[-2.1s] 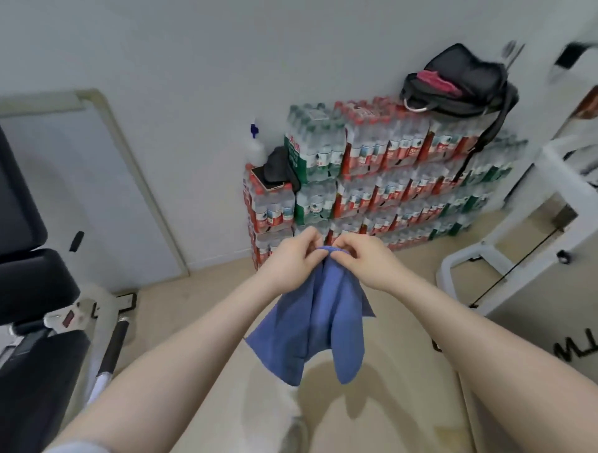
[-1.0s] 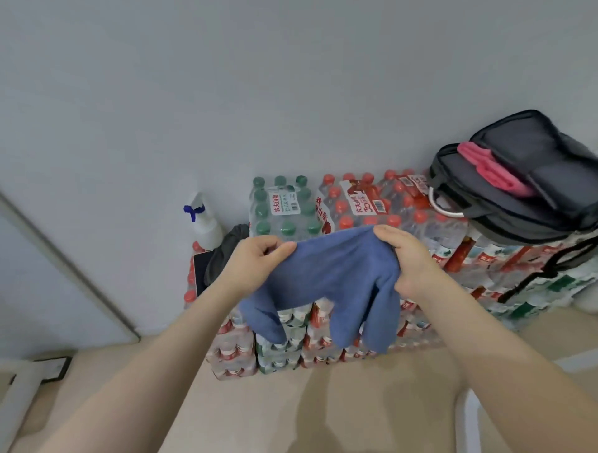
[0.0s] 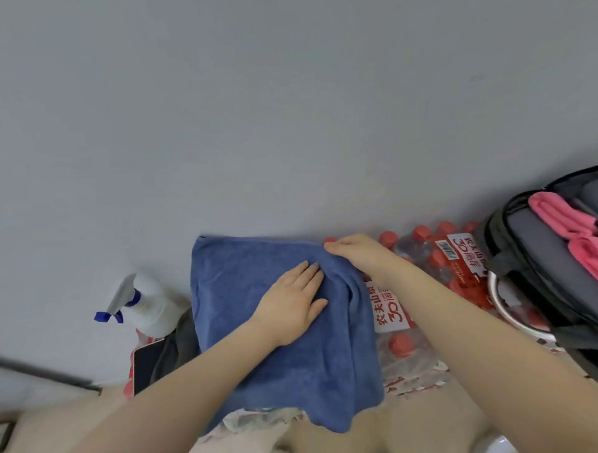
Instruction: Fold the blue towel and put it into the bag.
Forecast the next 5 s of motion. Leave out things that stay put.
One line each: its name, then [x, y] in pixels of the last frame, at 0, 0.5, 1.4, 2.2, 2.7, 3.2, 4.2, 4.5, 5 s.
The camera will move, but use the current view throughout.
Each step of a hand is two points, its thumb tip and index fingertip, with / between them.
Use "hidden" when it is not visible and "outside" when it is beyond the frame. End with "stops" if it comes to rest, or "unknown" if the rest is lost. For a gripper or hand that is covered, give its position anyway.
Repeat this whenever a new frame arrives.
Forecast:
blue towel: [290, 336] [334, 335] [361, 334] [283, 330] [331, 334] [338, 321] [370, 319] [389, 331] [320, 340]
left hand: [331, 295]/[322, 264] [353, 290]/[322, 248] [285, 286]/[262, 268] [173, 311]/[175, 299] [214, 318]/[211, 299] [466, 337]/[460, 328] [505, 275]/[501, 284] [400, 286]/[403, 275] [181, 380]/[186, 386]
right hand: [323, 244]/[321, 254] [431, 293]/[388, 282] [321, 256]/[307, 242] [204, 221]/[189, 227] [279, 260]/[268, 261] [454, 265]/[442, 243] [479, 200]/[466, 200] [374, 255]/[364, 254] [175, 307]/[172, 314]

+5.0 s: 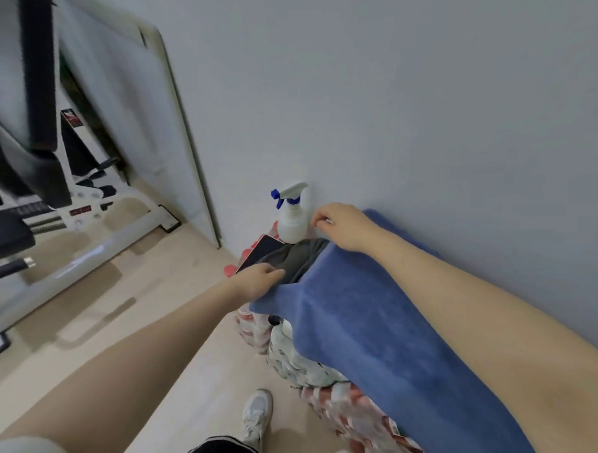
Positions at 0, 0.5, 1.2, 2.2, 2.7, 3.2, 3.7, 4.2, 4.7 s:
blue towel: [392, 346] [359, 317] [370, 296] [524, 441] [472, 400] [469, 408] [476, 411] [501, 429] outside
left hand: [285, 268]/[281, 276] [285, 242]/[293, 238] [278, 206]/[285, 204] outside outside [496, 326]/[499, 319] [499, 332]/[480, 311] [473, 329]/[436, 304] [412, 394]/[393, 412]
right hand: [321, 219]/[313, 224] [301, 224]/[269, 218] [382, 163]/[367, 164] outside outside outside outside outside outside

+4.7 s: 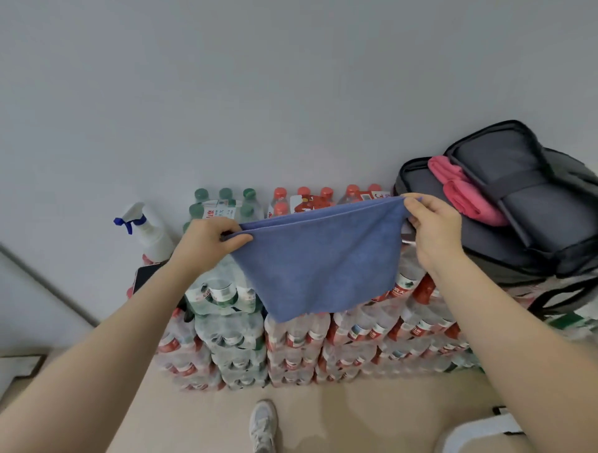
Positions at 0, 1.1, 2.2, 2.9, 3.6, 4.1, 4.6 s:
blue towel: [322, 260] [277, 235] [270, 230] [273, 236] [270, 231] [273, 221] [278, 220]
left hand: [247, 234]/[238, 243] [208, 178]/[213, 180] [209, 226]/[198, 214] [209, 271]/[204, 288] [186, 257]/[186, 253] [199, 214]/[199, 219] [216, 188]/[212, 196]
right hand: [405, 199]/[402, 198] [336, 178]/[333, 174] [315, 221]/[318, 211] [336, 266]/[333, 267] [350, 247]/[352, 241] [343, 202]/[339, 205] [329, 188]/[326, 192]

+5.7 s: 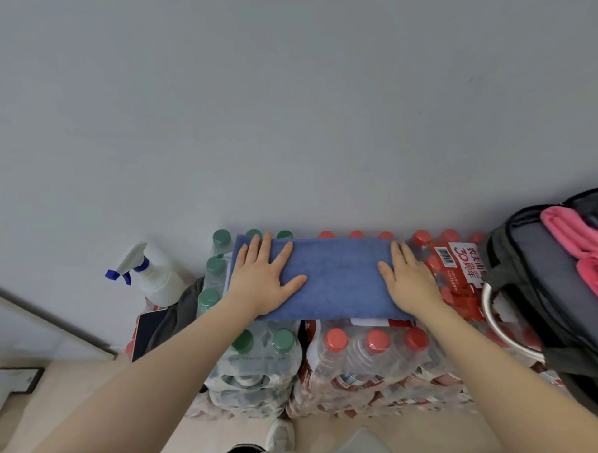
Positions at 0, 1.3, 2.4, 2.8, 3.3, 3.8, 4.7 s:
blue towel: [327, 278] [333, 281] [323, 277] [357, 274] [372, 270] [378, 267] [443, 267]
left hand: [309, 279]/[292, 238] [337, 249]/[351, 236] [298, 265]/[293, 257] [351, 227]/[337, 214] [389, 292]/[385, 259] [393, 297]/[385, 231] [437, 269]/[461, 237]
right hand: [380, 261]/[393, 240] [347, 264]/[355, 269] [350, 252]/[351, 228] [364, 246]/[359, 237] [377, 280]/[388, 234] [389, 283]/[392, 272] [441, 273]/[450, 226]

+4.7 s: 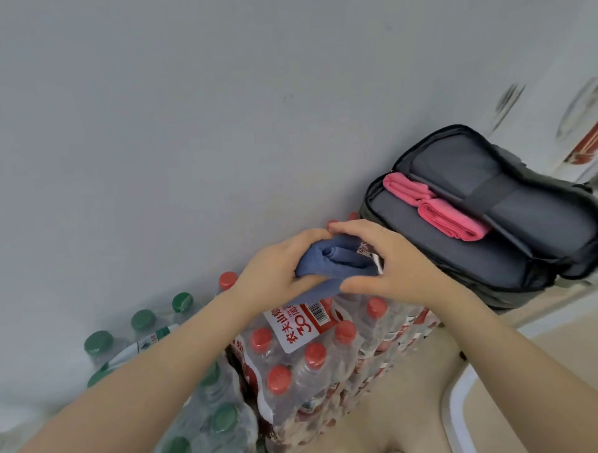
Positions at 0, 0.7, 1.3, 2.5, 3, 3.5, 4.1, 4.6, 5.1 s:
blue towel: [335, 264] [423, 289] [502, 251] [517, 237] [507, 232] [496, 242] [496, 242] hidden hidden
gray backpack: [481, 215] [481, 215] [491, 207] [487, 210] [485, 208] [484, 212] [513, 215] hidden hidden
left hand: [330, 269]/[335, 233] [436, 259]/[415, 236] [541, 229]/[523, 203] [525, 266]/[512, 239] [494, 250]/[499, 250] [457, 245]/[462, 226] [329, 294]/[319, 265] outside unknown
right hand: [334, 273]/[324, 226] [442, 227]/[442, 233] [526, 237]/[529, 217] [535, 219]/[542, 192] [559, 220]/[548, 191] [511, 245]/[504, 230] [364, 278]/[357, 275] outside unknown

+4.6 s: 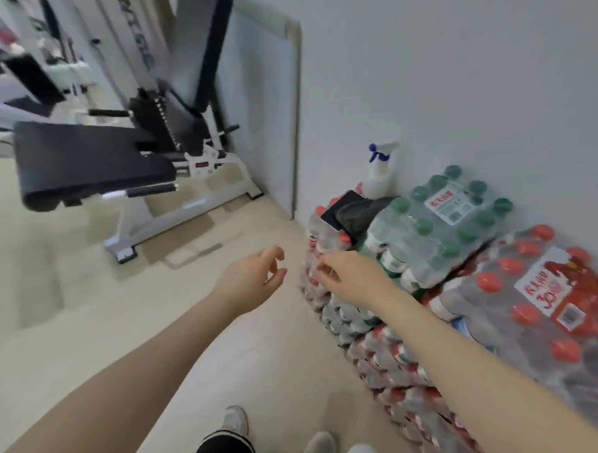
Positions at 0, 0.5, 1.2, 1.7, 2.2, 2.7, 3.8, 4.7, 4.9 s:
left hand: [286, 263]/[282, 253] outside outside outside outside outside outside outside outside
right hand: [311, 266]/[316, 266] outside outside outside outside outside outside outside outside

